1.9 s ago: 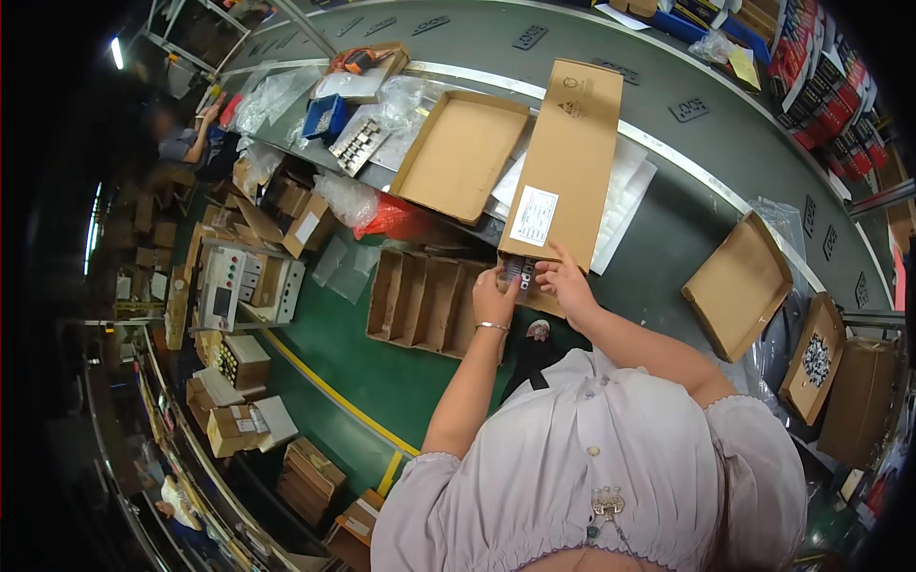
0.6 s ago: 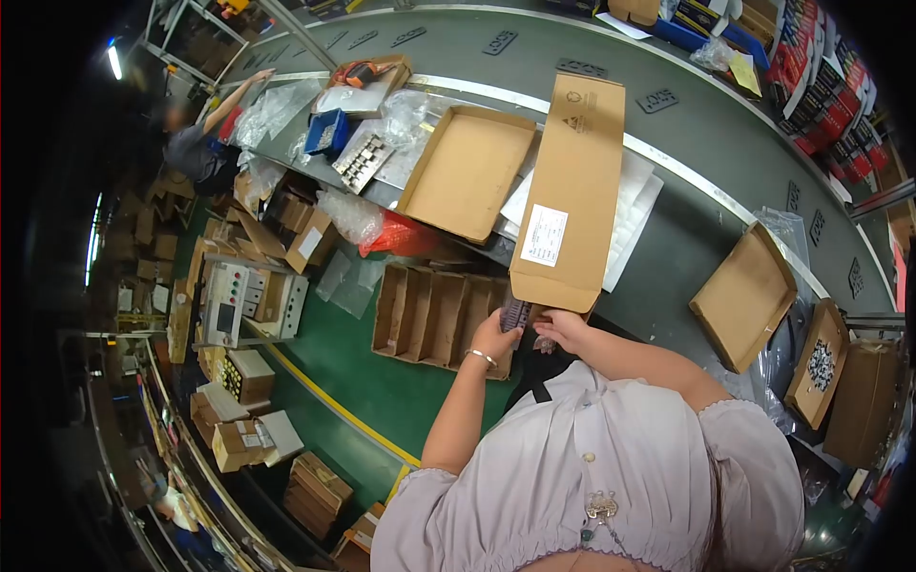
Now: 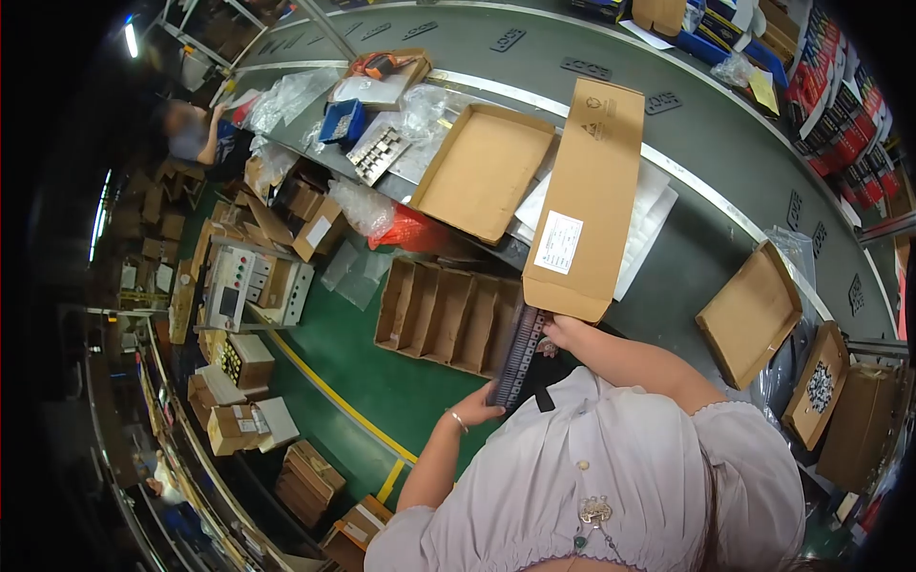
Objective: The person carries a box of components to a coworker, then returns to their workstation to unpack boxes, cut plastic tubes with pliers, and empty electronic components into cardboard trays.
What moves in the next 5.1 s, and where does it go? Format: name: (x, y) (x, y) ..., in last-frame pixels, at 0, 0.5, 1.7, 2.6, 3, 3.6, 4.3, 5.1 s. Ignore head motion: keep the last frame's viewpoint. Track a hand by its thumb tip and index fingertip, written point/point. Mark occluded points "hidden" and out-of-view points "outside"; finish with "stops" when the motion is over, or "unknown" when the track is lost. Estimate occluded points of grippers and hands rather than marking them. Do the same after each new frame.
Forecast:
bundle of clear plastic component tubes: (521, 357) (513, 365) (524, 399) (621, 377) (638, 362) (651, 357) (658, 355) (662, 359)
left hand: (505, 409)/(507, 386) (510, 374)/(517, 369) (490, 507)/(477, 481) (545, 303)/(552, 303) (560, 269)/(556, 262) (561, 272)/(546, 251) (556, 262)/(546, 248) (558, 268)/(538, 262)
right hand: (543, 296)/(538, 297) (542, 302)/(529, 306) (516, 414)/(498, 391) (683, 342)/(673, 342) (698, 334)/(688, 331) stops

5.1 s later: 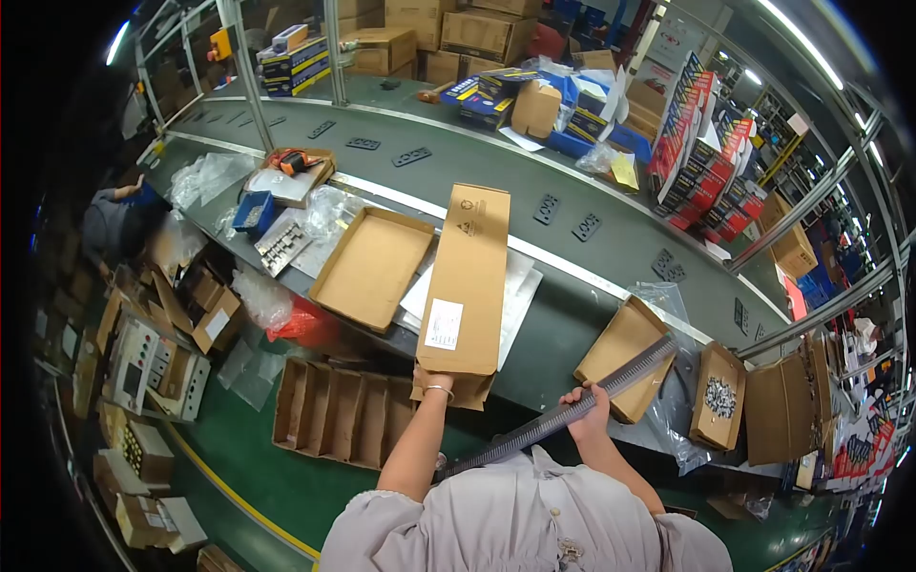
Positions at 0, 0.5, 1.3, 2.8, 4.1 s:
bundle of clear plastic component tubes: (561, 416) (570, 414) (533, 425) (347, 497) (708, 261)
left hand: (452, 349)/(432, 346) (450, 355)/(436, 347) (427, 443)/(421, 425) outside (612, 332)/(617, 284)
right hand: (593, 384)/(586, 385) (593, 386)/(585, 387) (566, 377)/(559, 382) (391, 458)/(391, 475) (677, 278)/(689, 255)

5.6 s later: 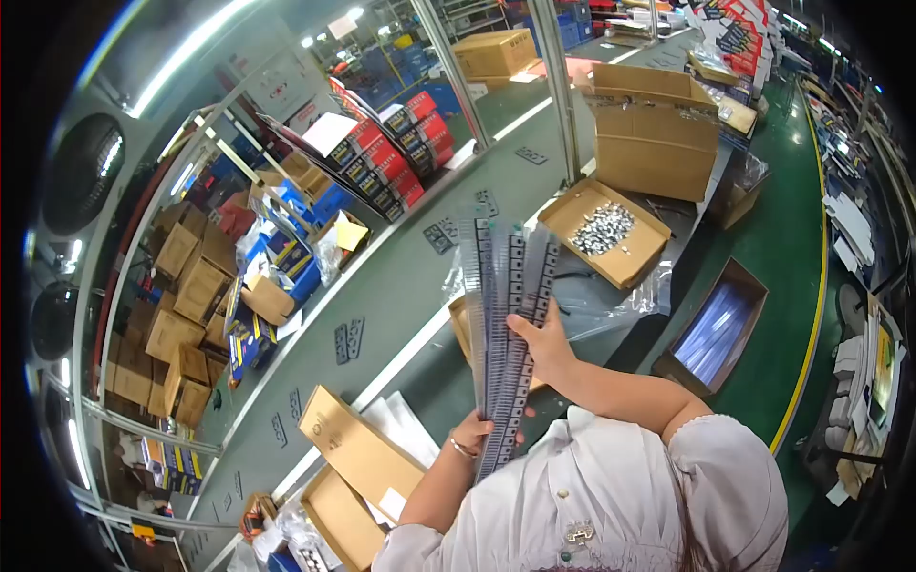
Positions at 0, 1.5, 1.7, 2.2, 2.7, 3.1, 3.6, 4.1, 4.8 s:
bundle of clear plastic component tubes: (508, 343) (576, 350) (601, 333) (622, 324) (620, 333) (619, 339) (629, 328) (631, 325) (636, 340)
black-handled pliers: hidden (637, 209) (661, 213) (695, 214) (718, 230) (705, 254) (718, 259) (774, 267) (706, 248)
left hand: (491, 426)/(521, 404) (550, 462)/(563, 432) (564, 444)/(578, 414) (579, 427)/(596, 389) unknown
right hand: (516, 316)/(525, 291) (630, 253)/(626, 236) (650, 257)/(653, 241) (679, 249)/(681, 233) (718, 246)/(718, 218) (730, 269)/(720, 228) (741, 264)/(732, 246) (774, 286)/(784, 268) (722, 270)/(715, 223)

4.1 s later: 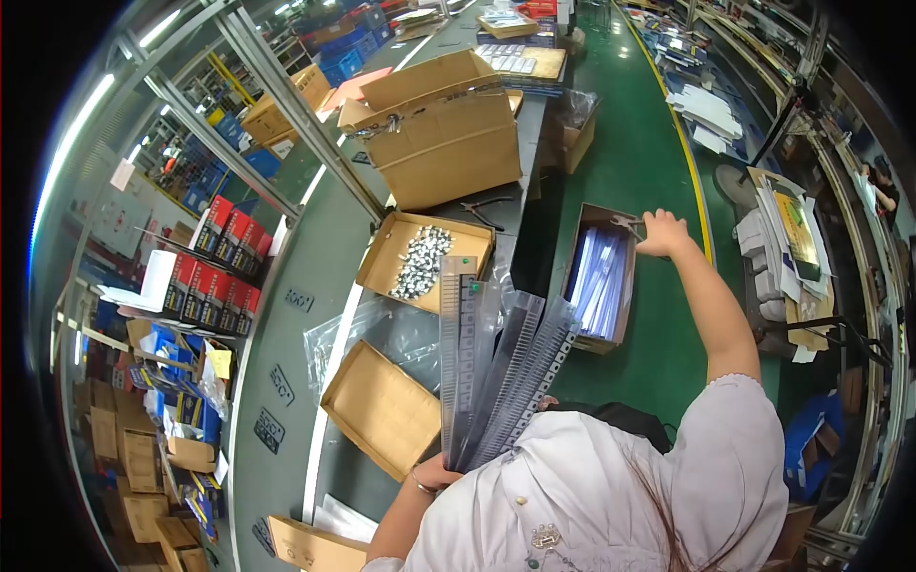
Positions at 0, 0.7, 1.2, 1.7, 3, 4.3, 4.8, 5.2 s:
bundle of clear plastic component tubes: (492, 375) (507, 380) (497, 379) (470, 382) (480, 409) (481, 407) (452, 389) (452, 393)
black-handled pliers: (634, 227) (527, 286) (549, 217) (644, 263) (601, 220) (572, 265) (612, 230) (570, 308)
left hand: (470, 481)/(484, 450) (482, 489)/(496, 461) (475, 490)/(490, 457) (468, 481)/(464, 443) (424, 467)/(418, 436) (423, 453)/(426, 431) (409, 456)/(401, 421) (411, 457)/(402, 424)
right hand: (640, 250)/(647, 222) (560, 291)/(526, 254) (563, 254)/(539, 245) (641, 266)/(645, 263) (629, 241)/(604, 210) (601, 273)/(562, 266) (651, 249)/(618, 216) (615, 304)/(566, 291)

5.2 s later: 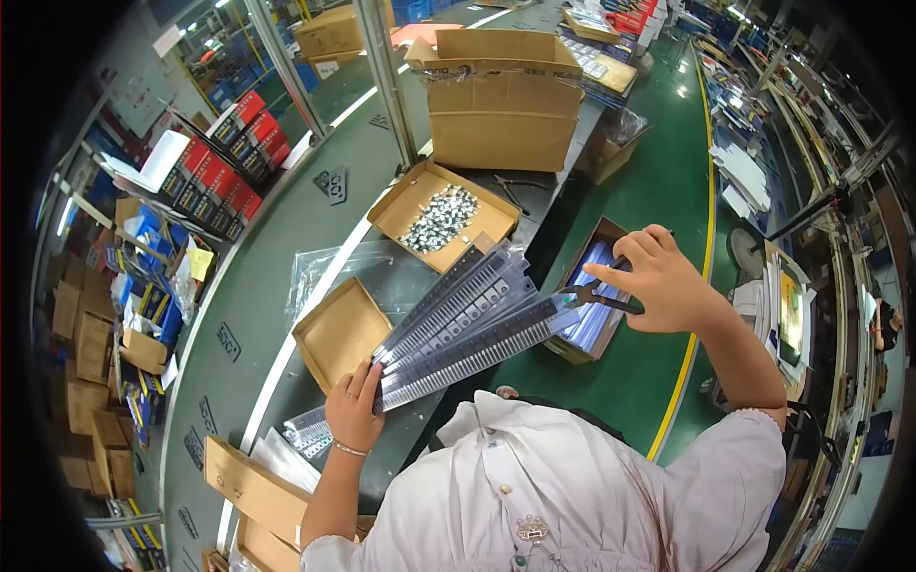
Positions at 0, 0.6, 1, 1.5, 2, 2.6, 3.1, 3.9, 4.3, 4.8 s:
bundle of clear plastic component tubes: (437, 347) (394, 365) (334, 419) (324, 450) (300, 456) (278, 463) (258, 451) (250, 408) (238, 371) (350, 279)
black-handled pliers: (594, 295) (650, 259) (666, 282) (634, 343) (580, 377) (579, 381) (579, 384) (568, 375) (464, 332) (444, 311)
left hand: (373, 404)/(376, 366) (358, 434)/(350, 404) (333, 481)/(313, 454) (317, 482)/(306, 454) (284, 483)/(285, 461) (266, 480)/(267, 453) (247, 455)/(254, 432) (244, 456)/(234, 420) (264, 414)/(257, 367) (367, 298)/(370, 258)
right hand: (637, 305)/(598, 276) (651, 270)/(642, 253) (656, 290)/(663, 281) (620, 335)/(623, 339) (568, 378)/(575, 384) (570, 385)/(574, 389) (571, 390)/(574, 392) (564, 389)/(564, 378) (462, 353)/(463, 327) (434, 386)/(411, 341)

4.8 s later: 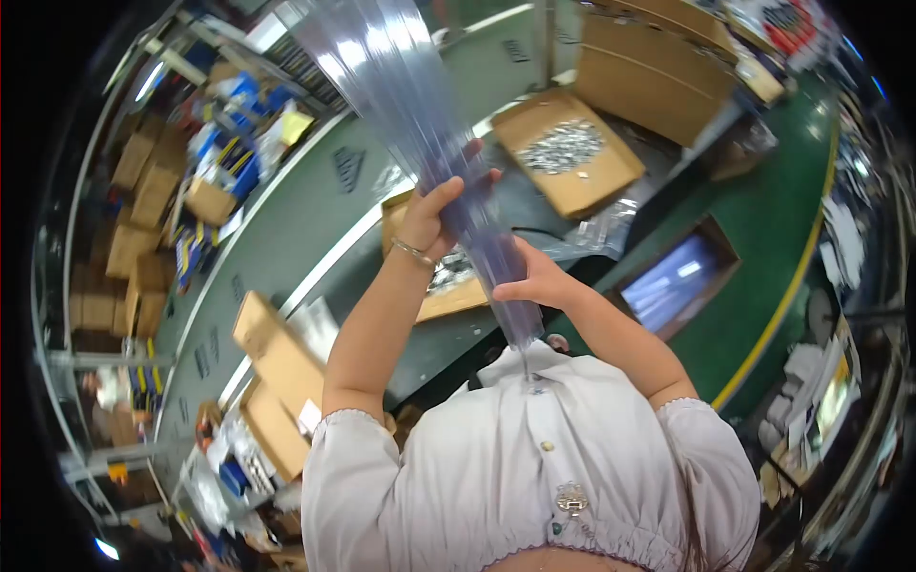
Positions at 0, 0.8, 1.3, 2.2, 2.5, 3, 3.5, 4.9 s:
bundle of clear plastic component tubes: (441, 164) (677, 302) (658, 267) hidden hidden hidden hidden hidden
long cardboard box with white label: (286, 365) (286, 365) (286, 365) (289, 464) (291, 459) (282, 446) (279, 452) (301, 474)
left hand: (458, 181)/(469, 147) (506, 276)/(512, 269) (450, 326)/(453, 319) (381, 489)/(382, 479) (367, 500)/(359, 488) (371, 451)/(358, 457) (364, 452)/(351, 456) (397, 468)/(388, 471)
right hand: (498, 293)/(485, 243) (666, 320)/(664, 323) (655, 291)/(660, 298) (391, 467)/(369, 462) (362, 469)/(363, 461) (346, 456)/(348, 447) (351, 462)/(352, 455) (395, 485)/(396, 479)

